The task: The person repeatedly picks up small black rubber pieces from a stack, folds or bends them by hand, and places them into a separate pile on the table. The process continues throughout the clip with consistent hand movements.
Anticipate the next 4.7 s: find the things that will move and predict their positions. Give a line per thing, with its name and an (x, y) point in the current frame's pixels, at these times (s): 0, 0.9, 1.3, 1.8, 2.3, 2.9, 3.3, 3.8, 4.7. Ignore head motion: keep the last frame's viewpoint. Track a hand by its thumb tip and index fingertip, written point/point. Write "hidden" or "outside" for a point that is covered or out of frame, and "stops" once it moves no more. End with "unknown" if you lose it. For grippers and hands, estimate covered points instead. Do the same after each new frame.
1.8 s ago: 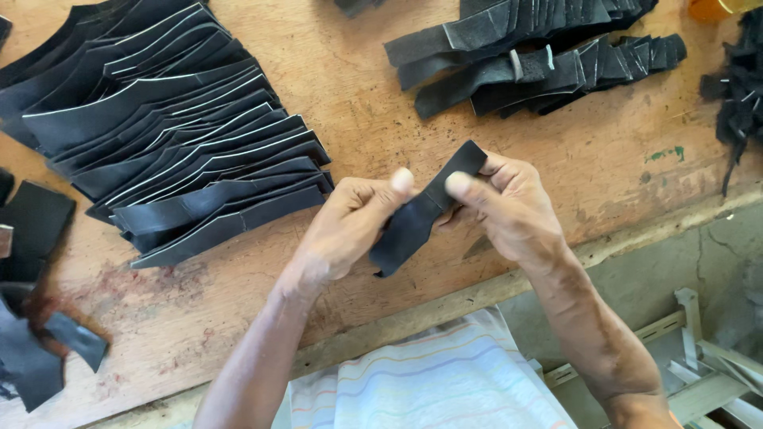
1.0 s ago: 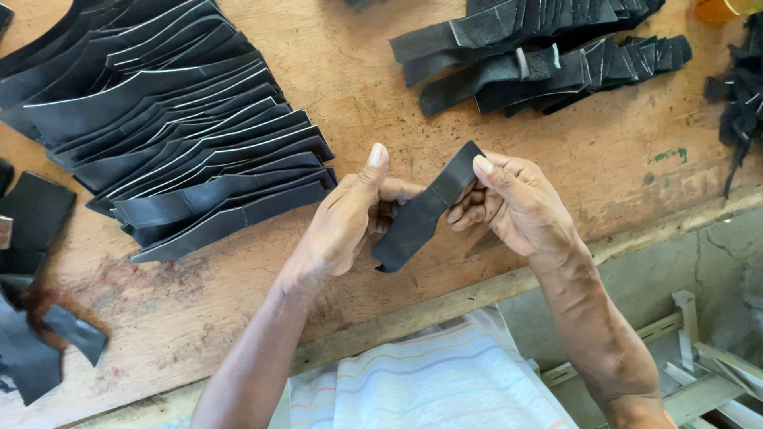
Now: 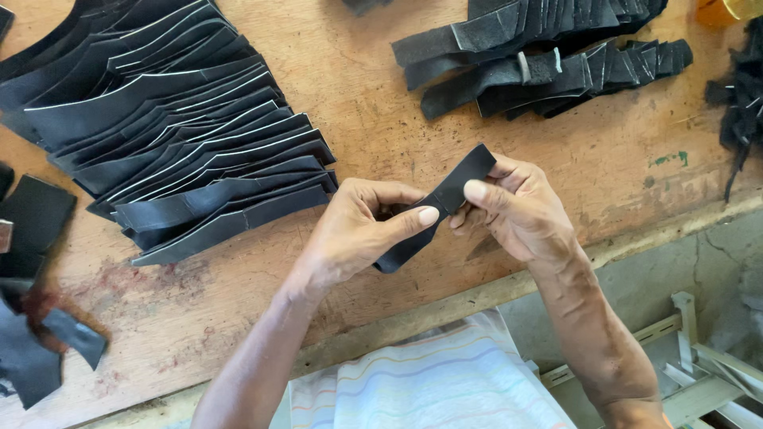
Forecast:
long black joined rubber strip: (439, 203) (433, 198) (430, 196) (434, 214) (263, 242) (248, 233) stops
small stack of black rubber pieces: (365, 5) (365, 5) (365, 5) (365, 5) (365, 5) (365, 5) (365, 5) outside (486, 37)
left hand: (432, 214)/(438, 208) (432, 201)/(440, 209) (431, 198)/(436, 207) (425, 247)/(420, 243) (187, 298)/(154, 290) (271, 256)/(234, 239) (427, 173)/(423, 120) outside (453, 107)/(490, 16)
right hand: (476, 184)/(459, 179) (446, 191)/(441, 186) (441, 195)/(435, 191) (456, 223)/(454, 198) (321, 241)/(319, 220) (331, 223)/(356, 180) (449, 193)/(463, 160) (498, 174)/(510, 141) (589, 185)/(617, 124)

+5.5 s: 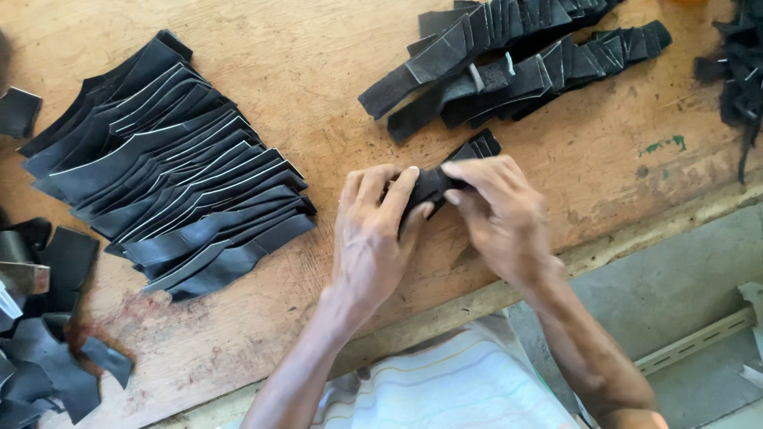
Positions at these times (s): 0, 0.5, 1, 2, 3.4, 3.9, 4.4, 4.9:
small notched black rubber piece: (424, 188) (398, 223) (383, 244) (362, 262) (370, 232) (371, 231) (371, 231) (379, 253)
small black rubber piece: hidden hidden (422, 207) (461, 207) (441, 204) stops
left hand: (424, 210)/(410, 168) (392, 194)/(400, 170) (385, 211)/(392, 199) (383, 229)/(391, 223) (392, 230)/(403, 221) (392, 228)/(402, 219) (391, 227)/(403, 222) (390, 227)/(404, 228)
right hand: (454, 190)/(454, 167) (442, 199)/(447, 166) (413, 225)/(413, 193) (449, 216)/(453, 200) (419, 215)/(421, 201) (418, 213)/(420, 202) (415, 219)/(419, 201) (417, 220)/(418, 199)

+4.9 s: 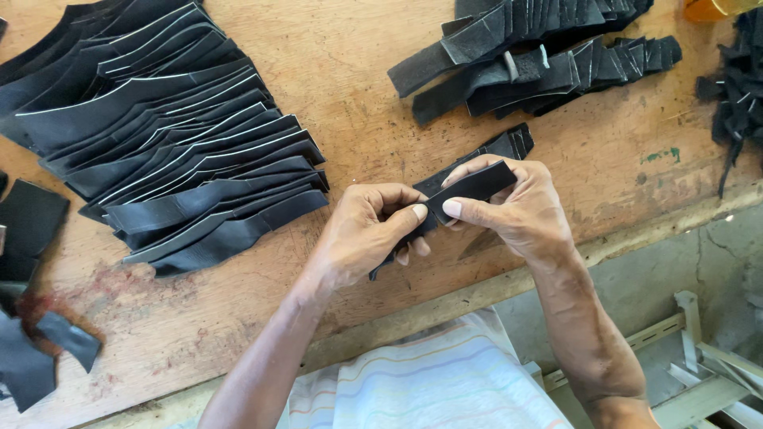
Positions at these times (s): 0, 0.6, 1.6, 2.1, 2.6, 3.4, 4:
small notched black rubber piece: (408, 236) (408, 236) (424, 248) (468, 240) (471, 224) (469, 211) (464, 212)
small black rubber piece: (475, 187) (475, 186) (467, 159) (390, 197) (393, 203) (395, 208) (394, 209)
left hand: (423, 209)/(435, 212) (422, 208)/(438, 209) (427, 206)/(432, 195) (426, 206)/(421, 190) (427, 204)/(426, 194) (427, 204)/(427, 197) (424, 206)/(425, 201)
right hand: (451, 205)/(453, 183) (454, 205)/(455, 186) (452, 231)/(451, 180) (456, 229)/(447, 212) (452, 223)/(451, 208) (446, 216)/(447, 207) (441, 216)/(440, 208)

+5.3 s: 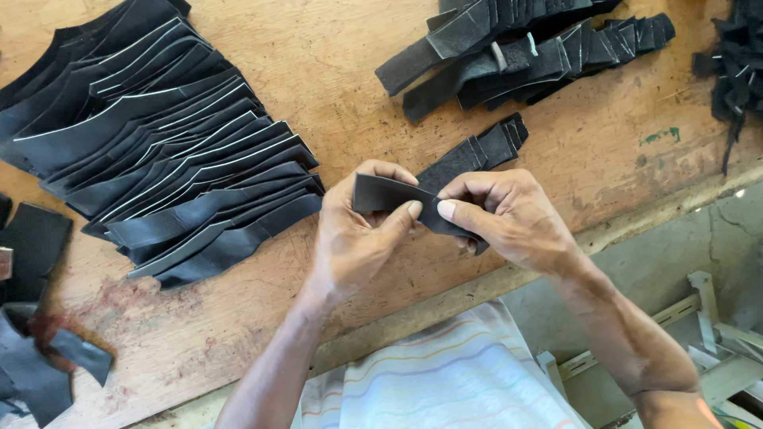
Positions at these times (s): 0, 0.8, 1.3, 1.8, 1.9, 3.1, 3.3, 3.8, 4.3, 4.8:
small notched black rubber piece: (457, 226) (430, 238) (394, 250) (431, 202) (431, 202) (293, 288) (217, 260) (200, 266) stops
small black rubber piece: (391, 194) (431, 165) (441, 163) (530, 164) (529, 165) (349, 269) (269, 243) (280, 226) stops
left hand: (420, 206)/(415, 184) (402, 188)/(421, 172) (415, 201)/(416, 184) (408, 222)/(405, 181) (407, 220)/(404, 181) (263, 325)/(255, 306) (169, 307)/(142, 297) (254, 280)/(229, 251) (434, 222)/(450, 171) (445, 204)/(452, 160)
right hand: (444, 208)/(436, 213) (449, 207)/(440, 202) (452, 208)/(435, 204) (537, 170)/(530, 163) (538, 171)/(532, 164) (358, 277)/(346, 264) (284, 259)/(276, 245) (376, 201)/(364, 183) (483, 181)/(488, 137) (458, 202)/(493, 130)

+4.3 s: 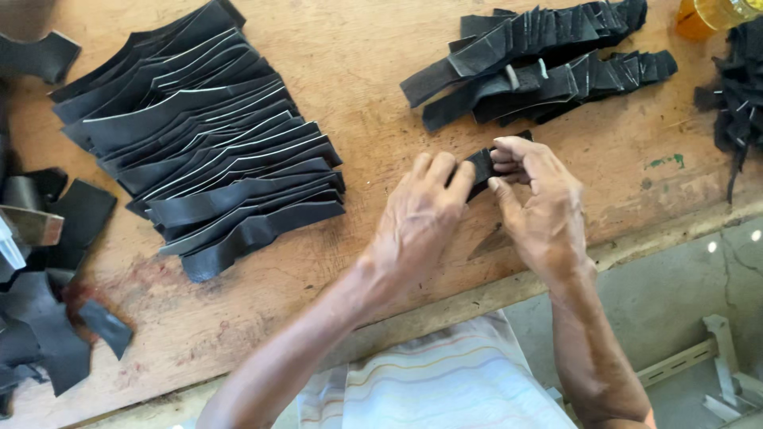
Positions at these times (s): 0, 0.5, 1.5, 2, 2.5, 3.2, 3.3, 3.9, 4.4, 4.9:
small stack of black rubber pieces: (483, 167) (483, 169) (479, 168) (487, 145) stops
small black rubber piece: hidden (462, 177) (434, 202) (445, 193) (425, 183) (417, 219) (413, 216) (409, 212) (412, 233) (411, 240)
small black rubber piece: hidden hidden hidden (472, 202) (465, 195) (480, 194) (477, 194) (476, 192) (514, 180) (491, 193)
left hand: (447, 215)/(464, 167) (458, 200)/(467, 159) (432, 206)/(440, 153) (441, 201)/(442, 167) (432, 192)/(419, 175) (439, 209)/(449, 187) (439, 209)/(446, 185) (436, 199)/(440, 185) (433, 211)/(443, 198) (436, 221)/(446, 211)
right hand: (494, 180)/(500, 140) (470, 199)/(505, 133) (478, 195)/(498, 142) (454, 216)/(449, 177) (466, 204)/(470, 188) (479, 202)/(481, 201) (473, 203)/(475, 199) (466, 209)/(467, 188) (496, 193)/(495, 172) (471, 207)/(475, 187)

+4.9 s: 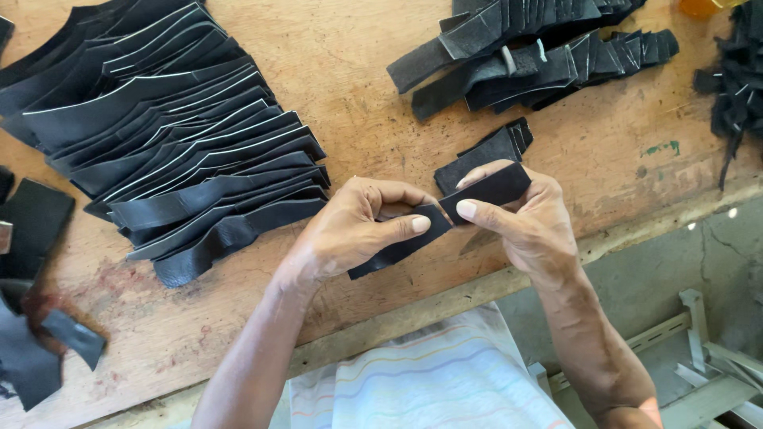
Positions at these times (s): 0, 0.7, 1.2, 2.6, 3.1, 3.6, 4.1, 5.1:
small black rubber piece: (402, 243) (398, 241) (397, 241) (397, 244) (396, 244) (426, 247) (478, 246) (488, 235)
small black rubber piece: (486, 192) (483, 188) (480, 187) (477, 183) (476, 182) (446, 138) (423, 147) (405, 158)
left hand: (428, 224)/(438, 211) (421, 220)/(433, 208) (420, 219)/(432, 208) (425, 217)/(433, 211) (426, 217)/(432, 210) (428, 198)/(432, 185) (434, 191)/(406, 156) (433, 192)/(429, 166)
right hand: (465, 207)/(469, 185) (456, 204)/(461, 185) (456, 203)/(460, 185) (451, 201)/(455, 184) (449, 201)/(452, 186) (444, 216)/(456, 169) (466, 210)/(454, 190) (459, 192)/(450, 194)

